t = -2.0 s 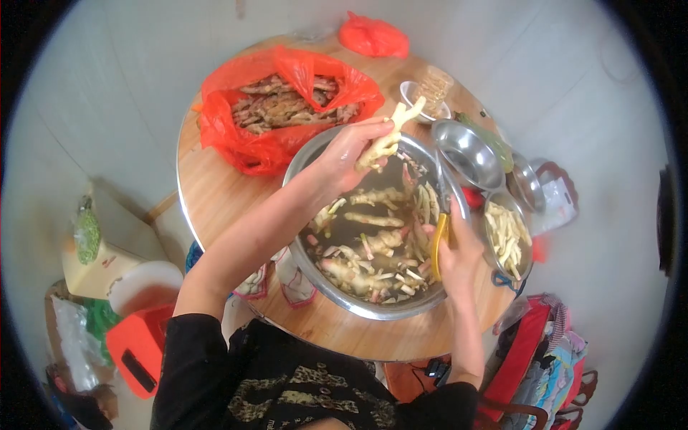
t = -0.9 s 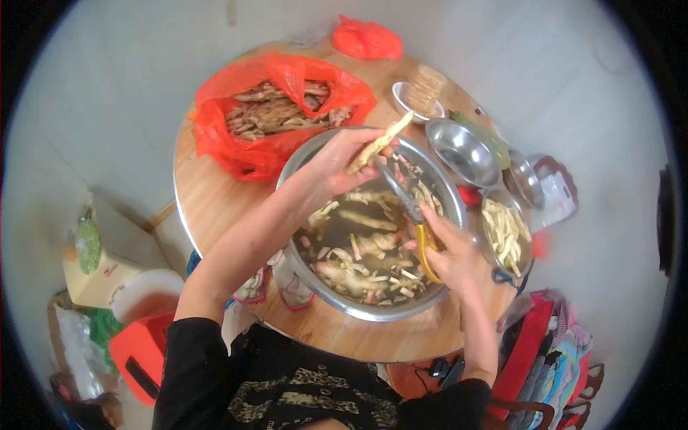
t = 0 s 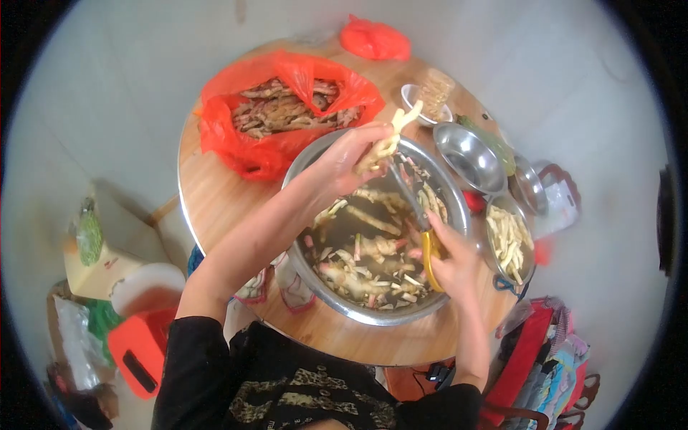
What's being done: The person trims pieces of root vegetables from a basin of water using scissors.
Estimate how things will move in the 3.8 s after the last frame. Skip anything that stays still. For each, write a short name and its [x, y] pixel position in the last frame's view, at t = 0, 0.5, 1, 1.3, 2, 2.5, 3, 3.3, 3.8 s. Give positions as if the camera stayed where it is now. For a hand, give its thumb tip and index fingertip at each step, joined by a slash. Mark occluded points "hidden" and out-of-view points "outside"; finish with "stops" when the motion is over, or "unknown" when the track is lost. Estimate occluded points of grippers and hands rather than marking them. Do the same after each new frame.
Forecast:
yellow-handled scissors: [424, 224] [405, 220] [397, 228] [395, 230] [395, 228] [409, 213] [416, 218] [404, 226] [416, 232]
peeled branched ginger piece: [389, 138] [378, 131] [372, 122] [377, 124] [370, 127] [383, 130] [392, 125] [392, 121] [423, 149]
left hand: [386, 127]/[394, 136] [376, 118]/[386, 129] [368, 112]/[378, 118] [374, 113]/[381, 113] [371, 116]/[381, 119] [380, 121]/[402, 128] [379, 116]/[393, 121] [382, 119]/[397, 126] [397, 116]/[419, 139]
right hand: [422, 250]/[428, 210] [413, 248]/[412, 208] [395, 256]/[401, 213] [404, 255]/[400, 216] [406, 250]/[400, 214] [418, 240]/[411, 197] [418, 247]/[418, 203] [408, 253]/[408, 213] [409, 265]/[417, 223]

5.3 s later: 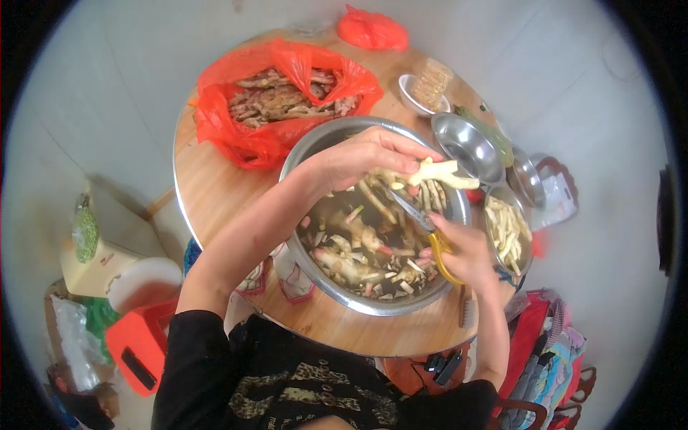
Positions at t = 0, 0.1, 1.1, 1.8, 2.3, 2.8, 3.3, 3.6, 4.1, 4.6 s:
yellow-handled scissors: [431, 228] [425, 222] [424, 220] [425, 219] [426, 225] [455, 254] [466, 265] [465, 264] [469, 189] [490, 165]
peeled branched ginger piece: [435, 173] [434, 149] [421, 128] [421, 136] hidden hidden hidden [400, 176] [396, 164] [464, 175]
left hand: [419, 171]/[438, 161] [415, 153]/[433, 143] [409, 136]/[423, 115] [409, 142]/[422, 128] [388, 163]/[381, 160] [399, 173]/[387, 163] [392, 199]/[391, 190] [394, 164]/[385, 149] [388, 143]/[380, 148] [361, 158]/[343, 156]
right hand: [428, 255]/[429, 215] [425, 251]/[426, 210] [425, 245]/[428, 208] [433, 246]/[430, 209] [430, 248]/[433, 214] [456, 281]/[466, 245] [468, 294]/[481, 252] [479, 286]/[475, 251] [459, 205]/[467, 184] [486, 173]/[496, 156]

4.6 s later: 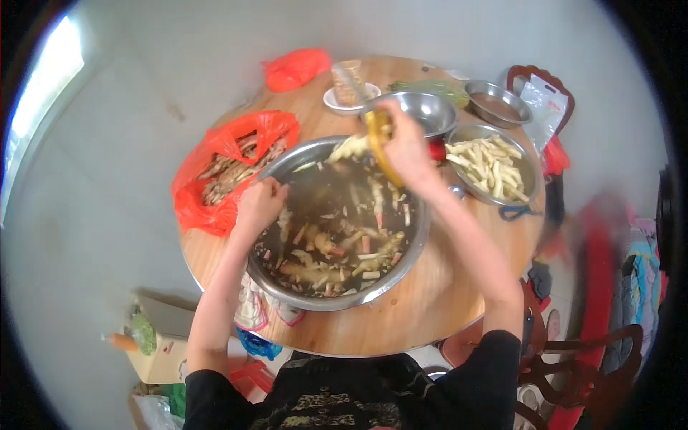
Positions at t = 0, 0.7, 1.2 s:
yellow-handled scissors: [373, 120] [486, 148] [361, 203]
pink-tipped ginger piece: [284, 223] [272, 187] [258, 197]
left hand: [289, 186]/[280, 192] [296, 175]/[301, 179] [287, 185]/[297, 175]
right hand: [370, 130]/[375, 108] [479, 147]/[498, 129] [352, 230]/[365, 196]

